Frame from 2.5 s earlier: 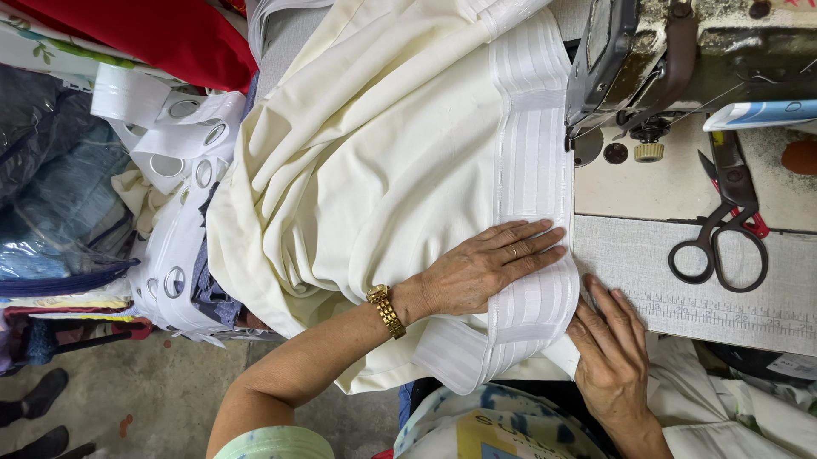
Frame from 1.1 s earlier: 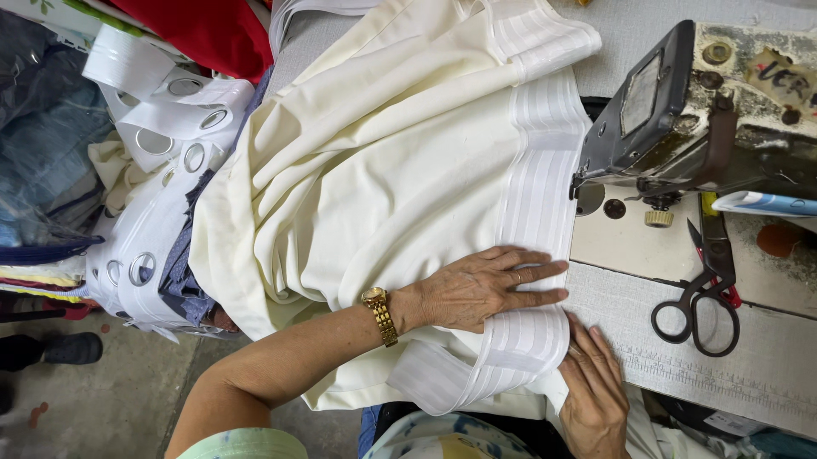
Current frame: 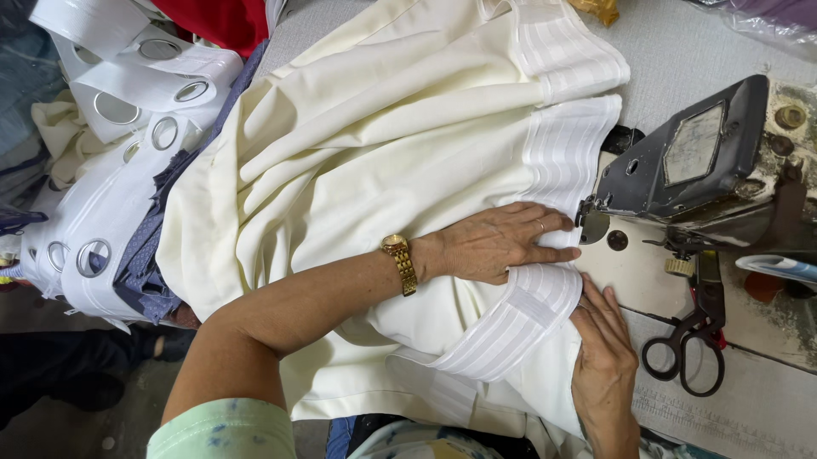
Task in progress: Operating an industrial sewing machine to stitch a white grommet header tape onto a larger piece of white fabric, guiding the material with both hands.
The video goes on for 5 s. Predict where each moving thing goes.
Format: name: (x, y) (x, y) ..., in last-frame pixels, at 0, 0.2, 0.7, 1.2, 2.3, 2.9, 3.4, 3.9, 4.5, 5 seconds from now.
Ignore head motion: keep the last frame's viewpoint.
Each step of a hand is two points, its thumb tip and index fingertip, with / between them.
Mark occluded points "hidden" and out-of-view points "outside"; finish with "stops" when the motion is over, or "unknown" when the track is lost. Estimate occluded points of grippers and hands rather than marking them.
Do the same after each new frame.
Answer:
cream curtain fabric: (364, 191) (366, 192) (366, 203) (368, 203) (374, 204) (375, 205) (375, 206) (371, 206) (373, 208) (367, 225)
white striped header tape: (555, 198) (558, 191) (557, 205) (552, 212) (556, 226) (557, 227) (556, 230) (553, 229) (557, 230) (556, 253)
left hand: (517, 263)/(580, 253) (517, 251)/(580, 244) (509, 256)/(529, 220) (425, 189)/(445, 150) (555, 271)/(539, 288) (555, 273)/(550, 289) (555, 275)/(534, 291) (551, 273)/(547, 283) (554, 275)/(540, 288) (531, 360)/(542, 339)
right hand: (602, 321)/(567, 300) (599, 309)/(569, 289) (583, 299)/(565, 278) (563, 303)/(553, 276) (584, 293)/(585, 291) (598, 302)/(599, 295) (586, 289)/(593, 289) (718, 318)/(777, 301) (623, 297)/(617, 294) (599, 373)/(594, 360)

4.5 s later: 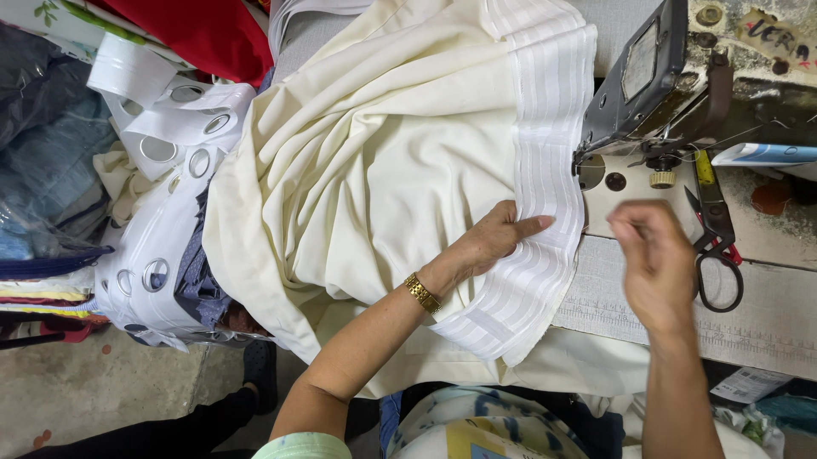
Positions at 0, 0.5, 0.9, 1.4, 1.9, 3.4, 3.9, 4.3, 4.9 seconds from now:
cream curtain fabric: (380, 189) (376, 199) (373, 206) (380, 201) (387, 201) (383, 195) (380, 206) (382, 202) (383, 198)
white striped header tape: (549, 179) (547, 195) (549, 217) (545, 199) (563, 207) (553, 173) (550, 178) (553, 180) (560, 203)
left hand: (553, 219)/(544, 236) (541, 295)/(551, 278) (483, 309)/(490, 280) (539, 284)/(568, 250) (533, 301)/(577, 254) (522, 269)/(542, 232) (514, 266)/(534, 232) (506, 269)/(527, 239) (548, 318)/(580, 276)
right hand: (621, 226)/(614, 225) (611, 301)/(604, 290) (582, 358)/(600, 298) (607, 313)/(603, 282) (570, 324)/(559, 301) (671, 385)/(664, 393) (551, 243)/(555, 241) (627, 286)/(615, 277) (594, 331)/(574, 323)

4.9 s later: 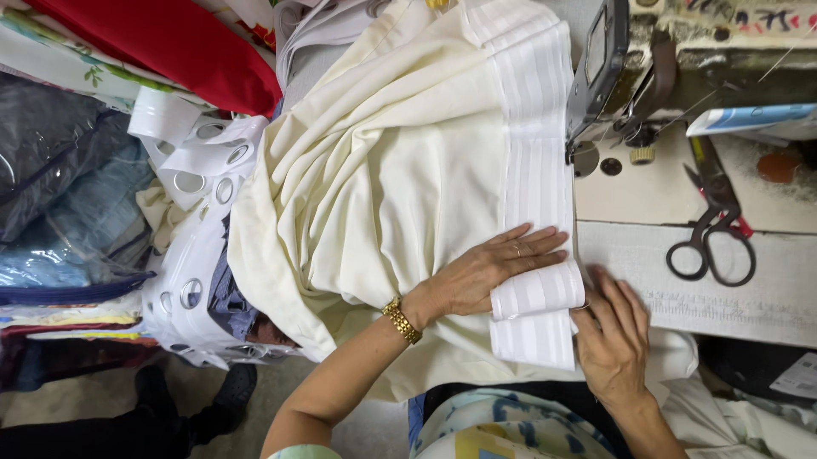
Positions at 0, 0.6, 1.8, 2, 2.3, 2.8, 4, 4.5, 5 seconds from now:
white striped header tape: (539, 185) (541, 187) (536, 164) (536, 165) (534, 156) (530, 147) (538, 136) (534, 155) (541, 165)
left hand: (538, 294)/(566, 252) (532, 284)/(570, 258) (539, 309)/(574, 270) (539, 307)/(573, 267) (540, 291)/(572, 254) (537, 262)/(569, 227) (529, 202)/(569, 174) (529, 254)/(591, 234) (528, 261)/(569, 245)
right hand: (589, 306)/(570, 301) (596, 302)/(574, 295) (573, 325)/(576, 322) (580, 319)/(578, 320) (585, 300)/(575, 300) (599, 272)/(578, 271) (582, 254)/(565, 241) (588, 301)/(585, 283) (592, 297)/(584, 281)

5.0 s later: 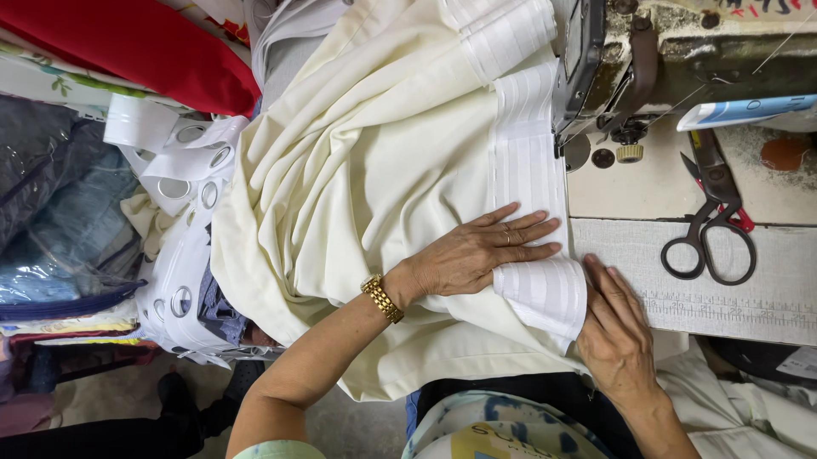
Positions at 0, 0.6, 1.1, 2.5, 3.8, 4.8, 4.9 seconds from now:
cream curtain fabric: (364, 189) (366, 190) (359, 194) (349, 196) stops
white striped header tape: (527, 163) (529, 162) (523, 158) (514, 155) (512, 149) (511, 137) (511, 133)
left hand: (516, 266)/(558, 248) (525, 270)/(561, 251) (518, 276)/(568, 260) (520, 283)/(556, 258) (505, 286)/(551, 258) (501, 240)/(550, 213) (501, 233)/(550, 209)
right hand: (583, 302)/(575, 285) (586, 301)/(578, 282) (606, 282)/(601, 264) (779, 268)/(799, 333) (577, 247)/(547, 228) (560, 209)/(543, 183) (561, 209)/(542, 178)

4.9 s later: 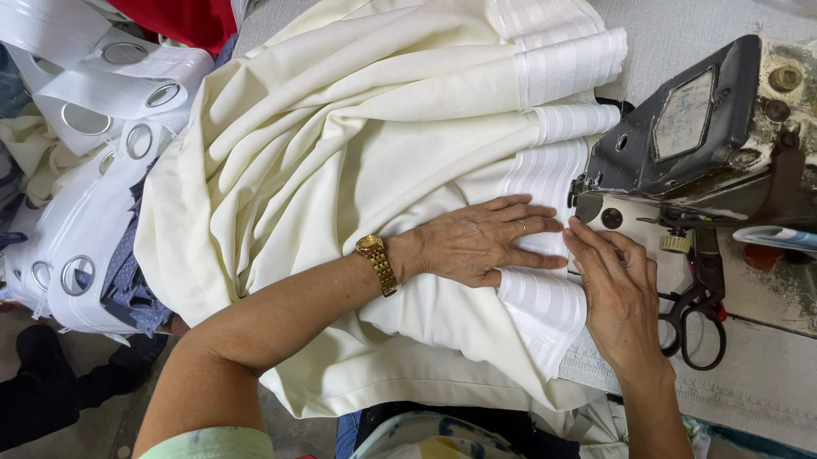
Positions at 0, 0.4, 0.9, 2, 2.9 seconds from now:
cream curtain fabric: (342, 194) (341, 194) (347, 211) (384, 236) (355, 213)
white striped header tape: (543, 172) (551, 166) (557, 180) (564, 210) (550, 192)
left hand: (504, 274)/(566, 265) (515, 264)/(566, 250) (501, 246)/(568, 225) (559, 342)/(613, 275) (480, 283)/(487, 244)
right hand: (577, 267)/(566, 231) (596, 278)/(578, 244) (556, 406)/(569, 383) (618, 342)/(604, 320) (564, 333)/(593, 299)

